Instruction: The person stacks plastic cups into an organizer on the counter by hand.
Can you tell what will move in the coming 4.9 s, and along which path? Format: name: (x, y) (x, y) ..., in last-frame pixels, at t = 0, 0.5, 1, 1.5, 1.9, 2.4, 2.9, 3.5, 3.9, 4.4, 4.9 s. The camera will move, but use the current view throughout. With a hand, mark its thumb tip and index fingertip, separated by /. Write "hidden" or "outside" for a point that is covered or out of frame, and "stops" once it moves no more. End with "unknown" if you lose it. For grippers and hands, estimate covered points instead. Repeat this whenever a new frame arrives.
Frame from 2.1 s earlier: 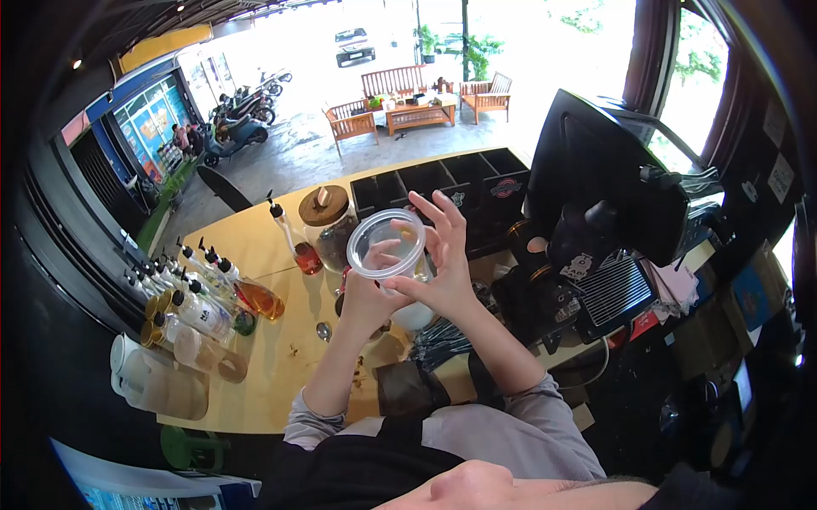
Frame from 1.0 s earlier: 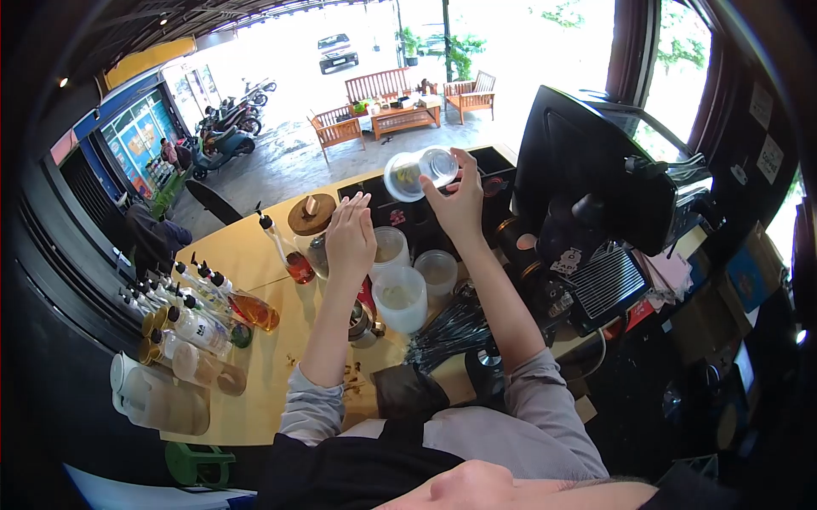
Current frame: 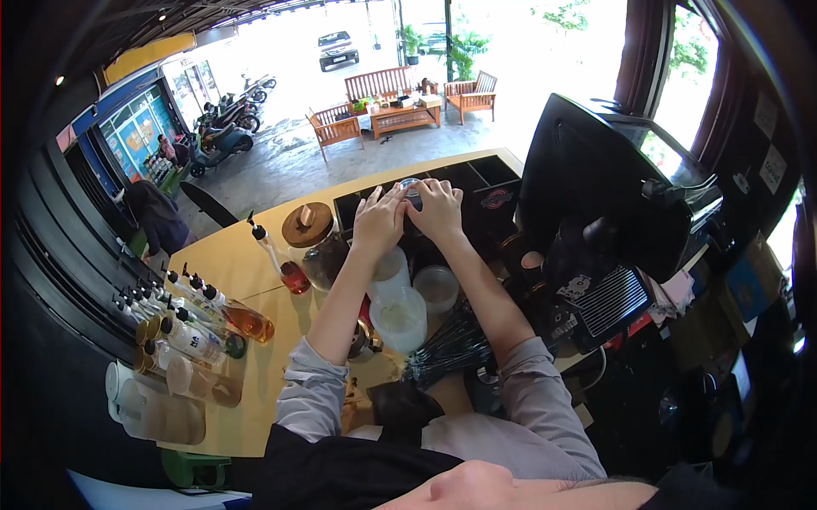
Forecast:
clear plastic cup: (398, 315) (398, 315) (398, 315) (396, 313) (397, 315) (396, 309) (394, 310) (387, 301) (395, 287) (408, 277) (420, 188)
left hand: (403, 203)/(403, 186) (397, 205)/(395, 191) (367, 290)/(375, 266) (360, 319)/(366, 296) (366, 320)/(370, 299) (366, 317)/(369, 293) (364, 316)/(366, 291) (357, 307)/(366, 285) (363, 297)/(376, 270) (374, 287)/(387, 263) (367, 242)/(372, 219)
right hand: (408, 201)/(414, 187) (403, 205)/(408, 183) (388, 308)/(393, 266) (384, 342)/(427, 284) (387, 340)/(424, 293) (387, 335)/(426, 289) (389, 335)/(421, 282) (374, 332)/(417, 274) (377, 331)/(422, 267) (403, 320)/(443, 270) (420, 198)/(455, 177)

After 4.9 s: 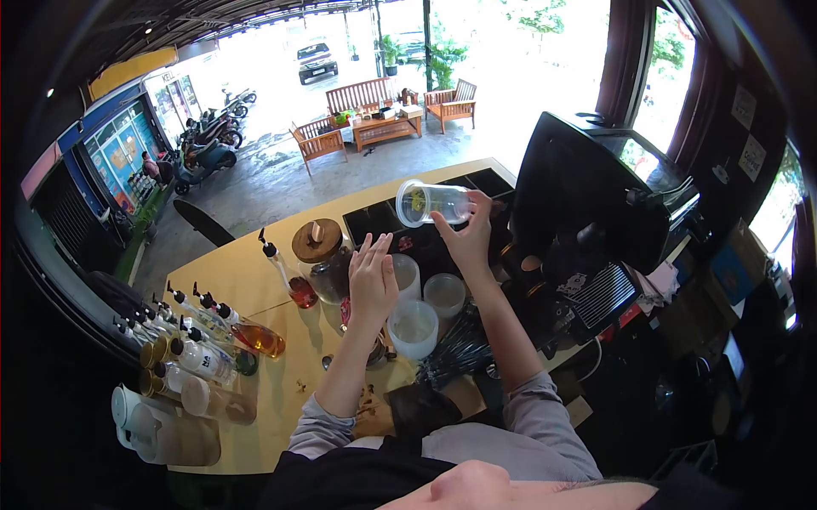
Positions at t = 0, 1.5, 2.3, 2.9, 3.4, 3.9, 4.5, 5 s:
clear plastic cup: (433, 204) (417, 216) (417, 216) (417, 216) (417, 216) (417, 216) (417, 216) hidden
clear plastic cup: (412, 325) (412, 325) (413, 328) (413, 325) (412, 319) (405, 308) (443, 286) (427, 205)
left hand: (388, 255)/(390, 234) (388, 257)/(391, 242) (385, 340)/(387, 318) (383, 338)/(383, 315) (384, 329)/(384, 306) (379, 322)/(381, 297) (388, 302)/(388, 276) (383, 266)/(382, 244)
right hand: (434, 213)/(463, 193) (420, 236)/(425, 205) (406, 355)/(439, 308) (406, 341)/(439, 303) (408, 335)/(437, 295) (401, 337)/(433, 277) (445, 303)/(466, 272) (422, 214)/(450, 182)

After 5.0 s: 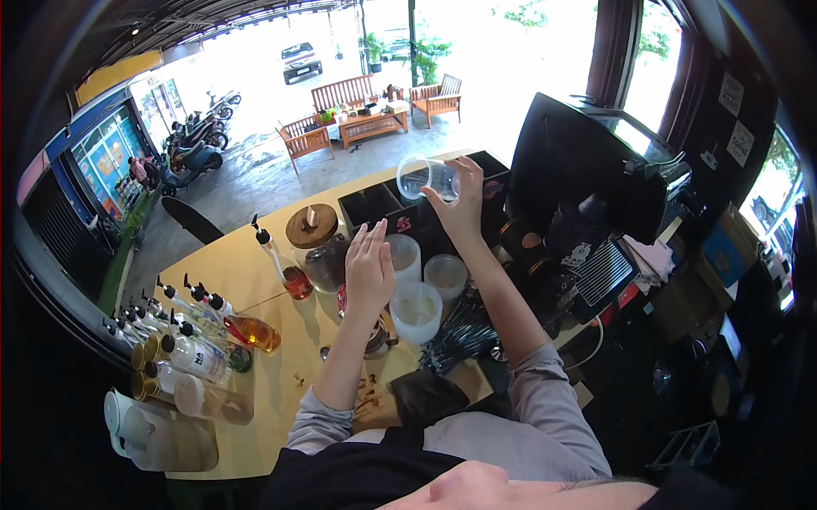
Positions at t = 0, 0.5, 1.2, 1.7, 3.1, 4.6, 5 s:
clear plastic cup: (428, 180) (419, 181) (413, 192) stops
clear plastic cup: (416, 309) (416, 309) (416, 309) (416, 309) (420, 303) (432, 282) (441, 271)
right hand: (423, 190)/(451, 157) (409, 192)/(417, 166) (414, 201)/(411, 181) (434, 301)/(439, 270) (415, 331)/(438, 278) (426, 312)/(450, 251) (428, 312)/(457, 250)

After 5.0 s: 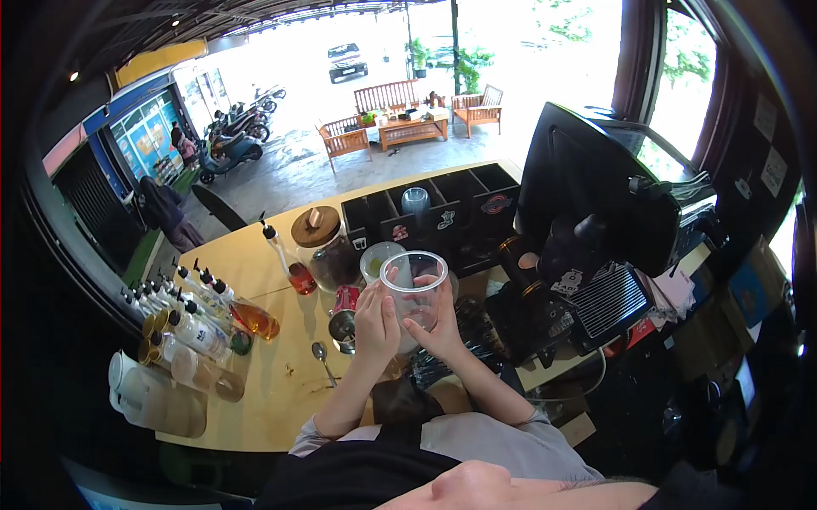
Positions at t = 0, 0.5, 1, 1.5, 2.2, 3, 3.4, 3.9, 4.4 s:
clear plastic cup: (415, 283) (443, 212) (414, 177) (416, 174) (414, 197) stops
left hand: (388, 297)/(392, 271) (383, 250)/(387, 227) (383, 226)/(383, 207) (384, 224)/(382, 205) (384, 224)/(385, 207) (367, 303)/(370, 278) (373, 319)/(372, 297) (364, 322)/(371, 303) unknown
right hand: (400, 322)/(437, 263) (439, 231)/(477, 205) (413, 185)/(434, 157) (407, 184)/(418, 158) (417, 205)/(418, 194) (404, 311)/(407, 281) (389, 348)/(409, 293) (389, 347)/(411, 297) (391, 340)/(415, 288)

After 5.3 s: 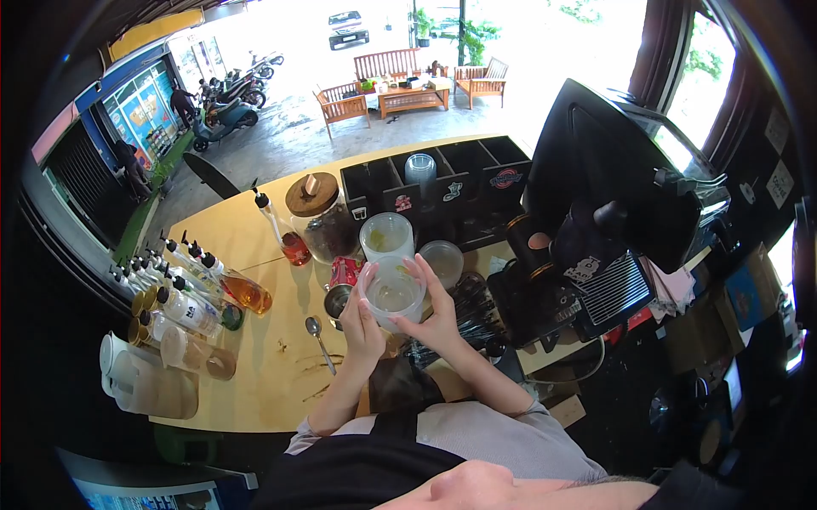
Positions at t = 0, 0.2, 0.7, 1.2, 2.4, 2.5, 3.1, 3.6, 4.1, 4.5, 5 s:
clear plastic cup: (392, 292) (395, 291) (427, 281) (454, 189) (419, 160) (419, 163) stops
left hand: (360, 296)/(368, 267) (358, 298)/(369, 266) (387, 294)/(400, 261) (398, 216)/(402, 197) (379, 199)/(380, 180) (380, 200)/(380, 181) (379, 224)/(383, 204) (369, 285)/(367, 258) (370, 296)/(372, 275) stops
right hand: (390, 318)/(422, 253) (385, 323)/(421, 251) (397, 322)/(431, 253) (443, 213)/(477, 179) (411, 172)/(418, 149) (411, 171)/(417, 155) (419, 179)/(431, 156) (402, 287)/(409, 249) (390, 329)/(413, 272) (388, 324)/(418, 270) (389, 321)/(421, 269)

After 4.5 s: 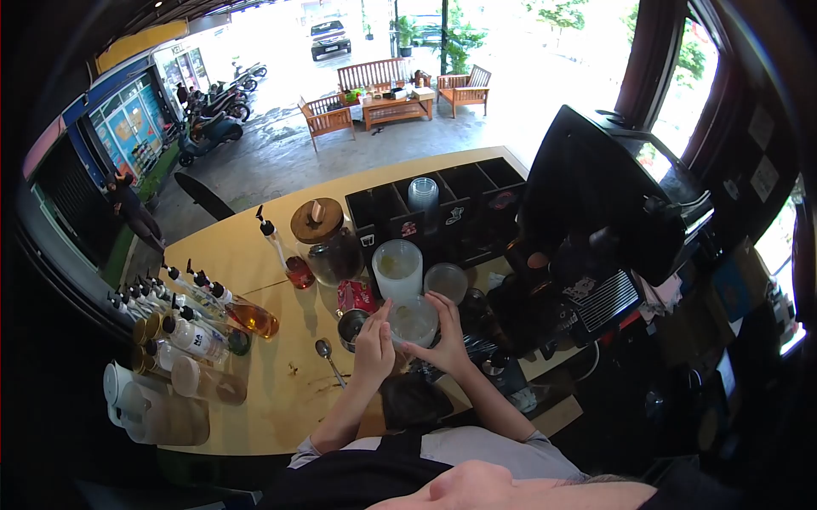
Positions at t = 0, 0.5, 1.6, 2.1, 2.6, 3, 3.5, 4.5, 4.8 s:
clear plastic cup: (411, 321) (412, 320) (411, 314) (404, 314) (420, 307) (426, 288) (449, 195) (420, 191) (420, 194)
left hand: (385, 322)/(388, 301) (385, 323)/(386, 297) (379, 321)/(384, 293) (368, 319)/(376, 288) (388, 317)/(399, 298) (391, 290)/(397, 269) (391, 242)/(393, 217) (394, 223)/(393, 201) (392, 239)/(394, 215)
right hand: (404, 346)/(430, 295) (405, 343)/(432, 293) (400, 342)/(432, 288) (399, 347)/(437, 292) (403, 346)/(435, 301) (418, 322)/(451, 278) (444, 210)/(482, 181) (422, 198)/(421, 180) (421, 203)/(420, 179)

